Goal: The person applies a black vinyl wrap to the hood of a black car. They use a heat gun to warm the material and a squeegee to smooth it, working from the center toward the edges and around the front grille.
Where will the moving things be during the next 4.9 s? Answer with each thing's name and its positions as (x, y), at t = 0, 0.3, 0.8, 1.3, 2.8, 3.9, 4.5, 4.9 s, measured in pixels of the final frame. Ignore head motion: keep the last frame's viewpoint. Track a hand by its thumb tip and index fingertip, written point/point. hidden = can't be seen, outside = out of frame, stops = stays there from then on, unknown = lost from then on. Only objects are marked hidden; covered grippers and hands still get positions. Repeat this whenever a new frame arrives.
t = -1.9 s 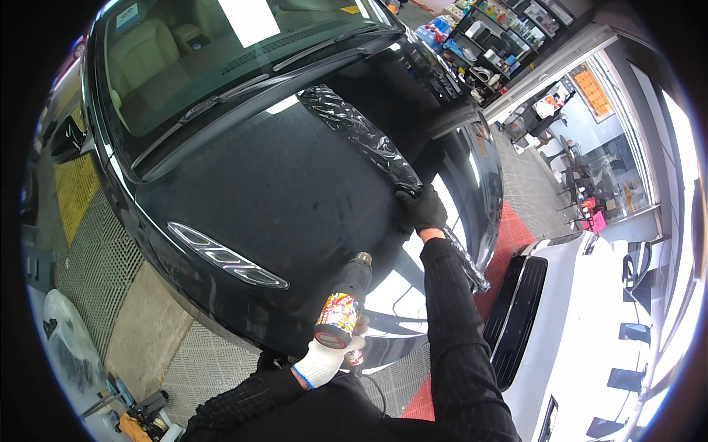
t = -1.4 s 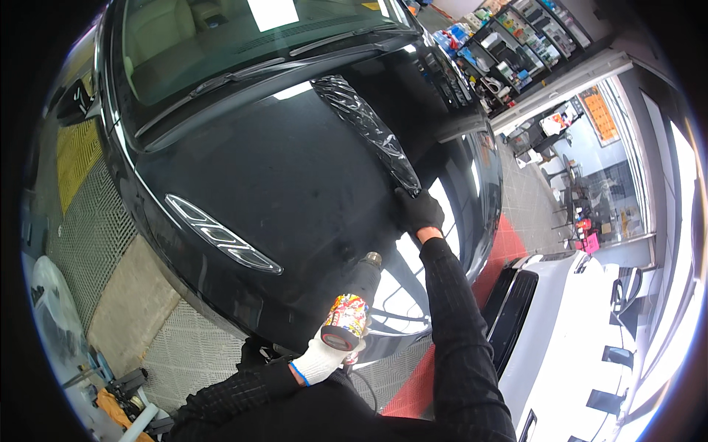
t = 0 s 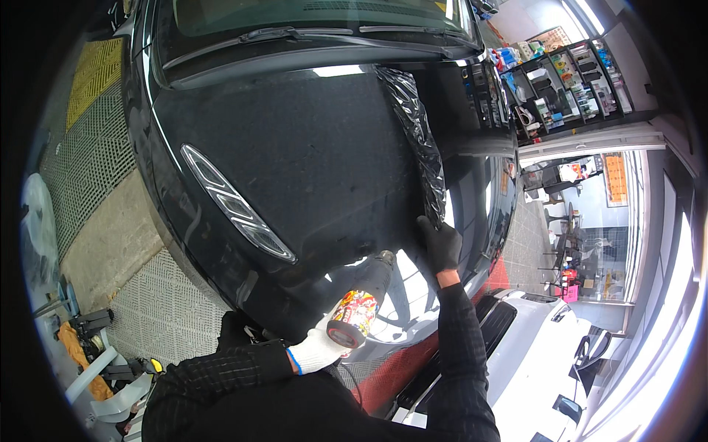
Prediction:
sticker-covered heat gun: (358, 304) (351, 304) (343, 302) (350, 302) (362, 302) (324, 289) (329, 279) (330, 280)
crumpled roll of black vinyl film: (433, 190) (433, 190) (428, 172) (430, 169) (432, 170) (417, 159) (423, 159) (425, 152)
black power cord: (354, 382) (353, 383) (348, 384) (352, 383) (354, 376) (330, 378) (314, 372) (313, 371)
left hand: (332, 308)/(358, 306) (348, 321)/(355, 312) (325, 303)/(348, 319) (328, 304)/(352, 313) (333, 303)/(356, 303) (330, 334)/(336, 314) (323, 304)/(334, 308) (327, 319)/(335, 308)
right hand: (416, 222)/(428, 226) (422, 219)/(434, 221) (421, 171)/(438, 181) (413, 179)/(428, 188) (422, 199)/(424, 202) (399, 153)/(432, 145) (402, 160)/(420, 168) (406, 148)/(425, 166)

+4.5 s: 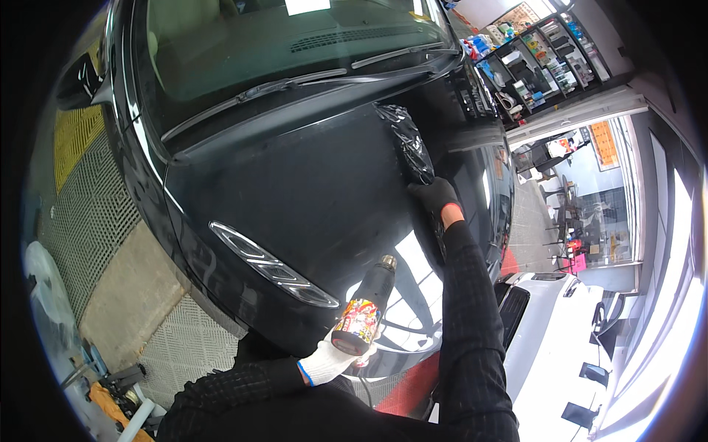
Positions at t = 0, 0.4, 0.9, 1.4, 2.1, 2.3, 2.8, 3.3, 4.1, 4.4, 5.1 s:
sticker-covered heat gun: (365, 308) (366, 309) (376, 311) (375, 310) (355, 303) (340, 295) (333, 283) (308, 280) (319, 265) (315, 262) (328, 278)
crumpled roll of black vinyl film: (426, 180) (427, 175) (431, 176) (430, 178) (424, 181) (417, 176) (405, 160) (415, 185) (411, 155) (411, 157) (417, 159)
black power cord: (367, 390) (366, 389) (371, 390) (370, 387) (366, 388) (359, 385) (347, 382) (304, 378) (301, 355) (298, 355) (307, 365)
left hand: (364, 331)/(374, 331) (370, 343)/(374, 332) (376, 349)/(373, 328) (377, 349)/(377, 329) (348, 315)/(365, 317) (355, 333)/(353, 309) (348, 330)/(350, 312) (318, 331)/(326, 308) (324, 317)/(328, 291) (321, 313)/(328, 288) (318, 327)/(323, 304)
right hand: (409, 185)/(424, 188) (410, 175)/(429, 186) (413, 178)/(429, 187) (413, 181)/(424, 187) (408, 182)/(425, 183) (401, 178)/(426, 162) (385, 149)/(412, 142) (395, 152)/(416, 157) (394, 154)/(411, 163) (392, 154)/(416, 164) (395, 157)/(411, 173)

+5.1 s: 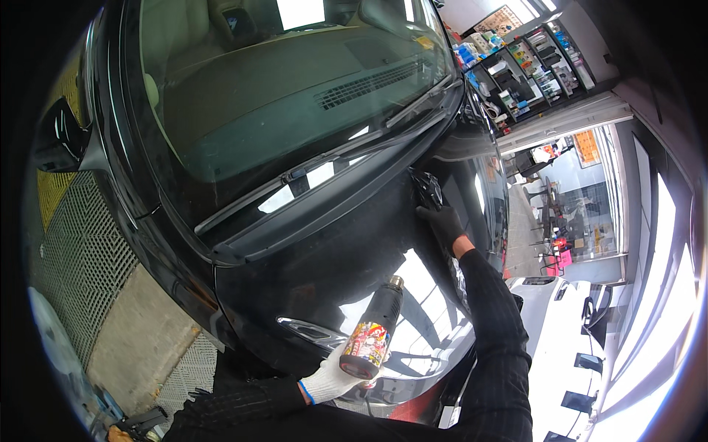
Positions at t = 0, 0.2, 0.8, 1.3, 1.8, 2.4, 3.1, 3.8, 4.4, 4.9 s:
sticker-covered heat gun: (373, 330) (372, 330) (373, 332) (363, 331) (367, 334) (360, 330) (358, 330) (364, 311) (291, 174) (381, 237)
crumpled roll of black vinyl film: (437, 208) (440, 208) (442, 212) (426, 197) (434, 198) (432, 218) (414, 199) (433, 260) stops
black power cord: (368, 406) (368, 405) (369, 407) (363, 404) (366, 407) (360, 405) (361, 402) (340, 412) (311, 349) (452, 370)
left hand: (374, 374)/(370, 352) (376, 376)/(370, 350) (375, 379)/(369, 350) (368, 364)/(365, 348) (365, 369)/(367, 352) (355, 356)/(360, 347) (350, 346)/(363, 339) (356, 342)/(360, 317) (274, 211)/(295, 197) (372, 280)/(387, 257)
right hand: (418, 208)/(429, 218) (421, 208)/(433, 221) (422, 210)/(432, 224) (411, 200)/(430, 199) (421, 198)/(423, 193) (417, 199)/(422, 189) (406, 194)/(410, 180) (328, 367)/(369, 321) (370, 360)/(369, 352) (522, 361)/(511, 356)

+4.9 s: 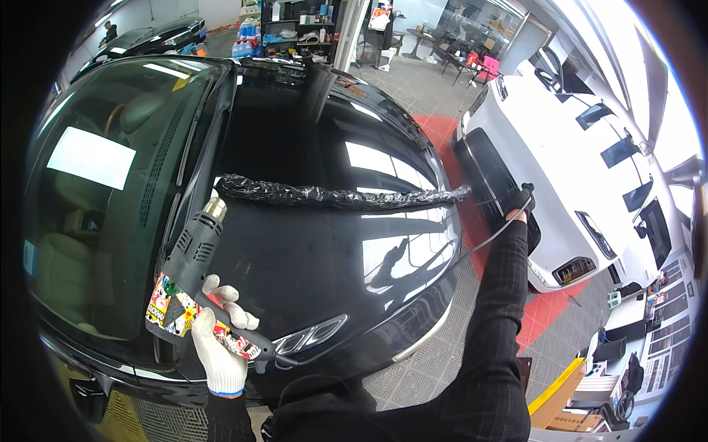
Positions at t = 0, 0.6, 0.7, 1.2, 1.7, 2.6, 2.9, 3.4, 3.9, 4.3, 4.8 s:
sticker-covered heat gun: (183, 278) (261, 279) (274, 276) (306, 264) (305, 306) (428, 259) (393, 259) (304, 330) (184, 403) (165, 395) (151, 315)
black power cord: (476, 249) (474, 258) (480, 271) (487, 291) (481, 264) (437, 343) (451, 335) (519, 300) (396, 318) (359, 318) (337, 320)
left hand: (206, 308)/(213, 278) (288, 310)/(289, 285) (298, 309)/(299, 285) (321, 302)/(325, 277) (311, 346)/(305, 311) (438, 275)/(414, 262) (402, 290)/(388, 274) (328, 364)/(311, 332) (213, 430)/(203, 397) (197, 419)/(192, 392) (171, 341)/(175, 320)
right hand: (525, 179)/(511, 185) (527, 210)/(521, 214) (536, 218)/(530, 220) (541, 226)/(537, 227) (547, 226)/(541, 225) (493, 317)/(484, 319) (504, 306)/(492, 307) (548, 232)/(536, 229) (437, 279)/(444, 267) (423, 278)/(428, 264) (338, 225)/(344, 214)

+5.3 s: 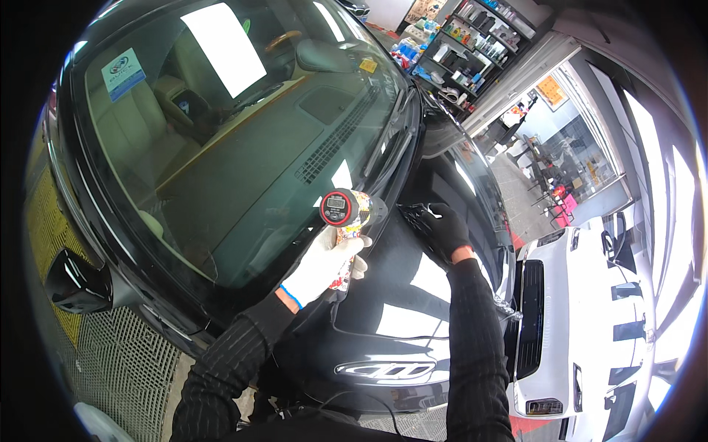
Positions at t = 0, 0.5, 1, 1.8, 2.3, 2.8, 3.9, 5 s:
sticker-covered heat gun: (347, 213) (335, 218) (304, 261) (300, 274) (302, 278) (303, 279) (317, 275) (316, 283)
crumpled roll of black vinyl film: (438, 235) (426, 230) (431, 237) (454, 239) (461, 245) (463, 251) (466, 254) (464, 265)
black power cord: (382, 336) (384, 319) (369, 330) (346, 327) (347, 323) (348, 322) (346, 315) (345, 321)
left hand: (358, 246)/(360, 234) (345, 252)/(350, 245) (306, 307)/(324, 294) (302, 317)/(318, 305) (305, 323)/(318, 310) (304, 323)/(317, 311) (319, 317)/(328, 305) (320, 326)/(327, 318)
right hand: (424, 214)/(429, 208) (401, 214)/(399, 200) (405, 210)/(406, 208) (414, 211)/(416, 207) (415, 213)/(418, 209) (413, 210)/(415, 207) (409, 213)/(411, 212) (414, 220)/(415, 215)

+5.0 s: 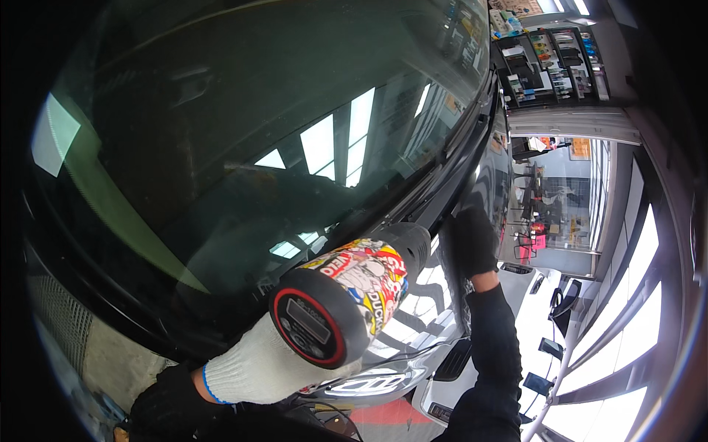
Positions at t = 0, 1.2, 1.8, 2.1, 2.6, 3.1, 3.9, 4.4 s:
sticker-covered heat gun: (353, 286) (361, 282) (354, 273) (357, 269) (359, 270) (357, 273) (339, 280) (342, 281)
crumpled roll of black vinyl film: (460, 274) (453, 270) (449, 268) (445, 253) (444, 251) (443, 257) (449, 238) (448, 242)
black power cord: (387, 360) (393, 357) (386, 364) (384, 371) stops
left hand: (351, 359)/(356, 342) (355, 355)/(361, 333) (347, 353)/(357, 321) (348, 347)/(357, 320) (350, 349)/(362, 322) (352, 352)/(359, 329) (333, 354)/(347, 331) (333, 361)/(346, 333)
right hand: (453, 218)/(456, 212) (446, 223)/(447, 222) (445, 228)/(449, 219) (444, 220)/(446, 207) (444, 223)/(442, 219) (445, 233)/(445, 229) (446, 221)/(451, 197) (444, 229)/(438, 224)

